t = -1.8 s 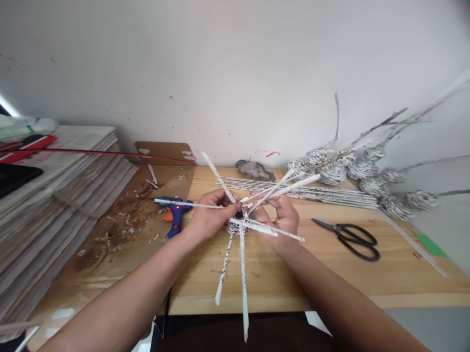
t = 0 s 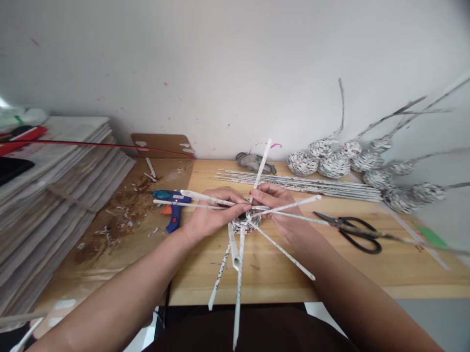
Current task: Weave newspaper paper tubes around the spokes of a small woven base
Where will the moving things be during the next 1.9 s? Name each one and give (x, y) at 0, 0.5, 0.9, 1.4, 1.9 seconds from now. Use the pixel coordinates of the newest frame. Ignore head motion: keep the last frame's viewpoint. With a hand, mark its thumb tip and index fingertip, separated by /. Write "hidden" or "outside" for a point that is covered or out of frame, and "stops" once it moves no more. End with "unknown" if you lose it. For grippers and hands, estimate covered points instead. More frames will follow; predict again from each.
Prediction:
long newspaper weaving tube: (334, 225) (329, 242) (325, 248) (325, 205) (321, 196)
left hand: (251, 208)/(247, 209) (249, 208)/(247, 203) (247, 206)/(243, 204) (241, 195)/(237, 198) (242, 196)/(236, 198)
right hand: (250, 191)/(254, 195) (248, 192)/(254, 195) (254, 188)/(253, 192) (262, 184)/(255, 197) (250, 195)/(248, 202)

